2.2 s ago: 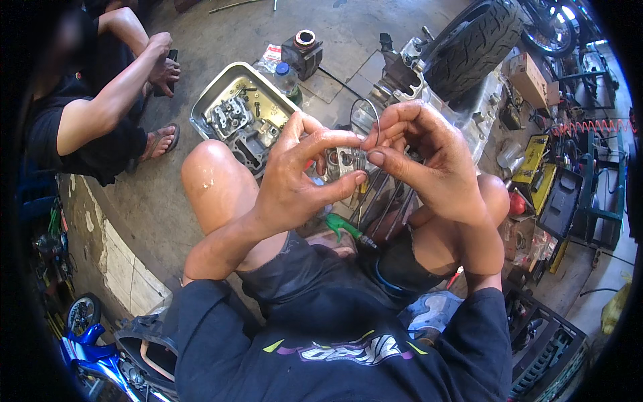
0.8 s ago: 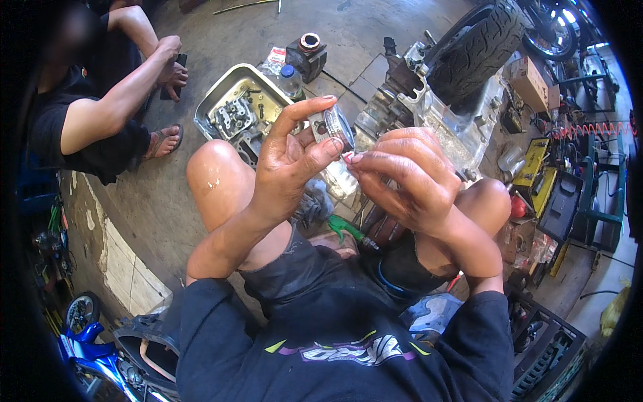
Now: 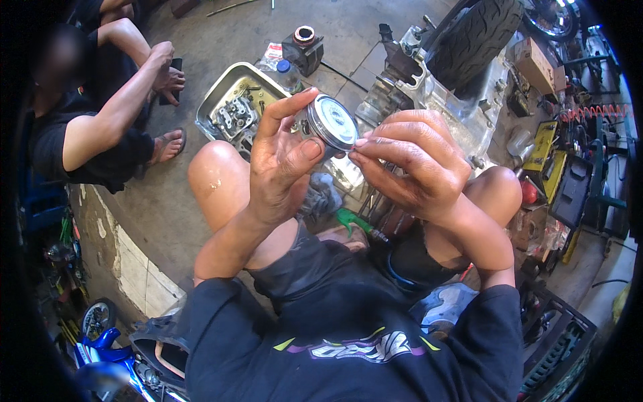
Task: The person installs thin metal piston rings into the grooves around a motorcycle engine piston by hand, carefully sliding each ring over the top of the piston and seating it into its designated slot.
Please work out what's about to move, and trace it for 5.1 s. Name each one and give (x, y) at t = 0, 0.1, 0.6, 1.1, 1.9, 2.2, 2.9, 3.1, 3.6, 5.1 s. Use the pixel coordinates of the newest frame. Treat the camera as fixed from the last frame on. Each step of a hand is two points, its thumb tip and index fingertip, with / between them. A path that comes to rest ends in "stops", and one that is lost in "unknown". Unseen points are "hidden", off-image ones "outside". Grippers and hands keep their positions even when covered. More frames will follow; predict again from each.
silver engine piston: (328, 124) (330, 124) (331, 129) (336, 134) (348, 160) (355, 176) (368, 209) (370, 218) (366, 215) (365, 174)
thin metal piston ring: (336, 124) (337, 124) (337, 126) (341, 131) (360, 153) (370, 173) (385, 210) (387, 218) (383, 216) (378, 173)
left hand: (315, 148)/(308, 86) (313, 144)/(309, 85) (302, 125)/(316, 87) (293, 128)/(329, 97) (313, 176)/(344, 121) (354, 212)/(366, 139) (361, 243)/(377, 178) (359, 262)/(385, 201) (353, 258)/(375, 190) (361, 209)/(358, 144)
right hand: (361, 158)/(367, 144) (358, 157)/(368, 143) (356, 162)/(369, 142) (363, 164)/(376, 149) (390, 135)/(388, 115) (390, 151)/(388, 144) (397, 189)/(396, 178) (401, 190)/(399, 182) (401, 199)/(395, 192) (374, 193)/(373, 135)

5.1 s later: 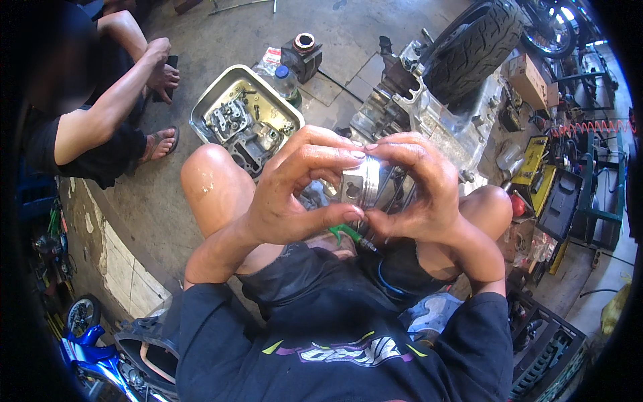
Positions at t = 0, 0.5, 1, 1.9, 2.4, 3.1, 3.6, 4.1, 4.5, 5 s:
silver engine piston: (362, 185) (363, 186) (360, 174) (360, 171) (361, 170) (361, 172) (373, 170) (372, 172) (366, 174) (367, 177)
left hand: (356, 219)/(357, 156) (352, 228)/(357, 159) (349, 206)/(346, 133) (329, 168)/(349, 125) (331, 161)/(349, 125) (334, 166)/(370, 134) (334, 178)/(339, 133) (356, 217)/(351, 134) (357, 213)/(351, 134) (356, 219)/(352, 139)
right hand: (368, 204)/(371, 147) (366, 207)/(374, 149) (364, 201)/(375, 142) (355, 194)/(403, 122) (351, 193)/(416, 130) (354, 206)/(427, 126) (364, 200)/(420, 127) (362, 201)/(403, 127) (359, 199)/(395, 133) (365, 197)/(390, 146)

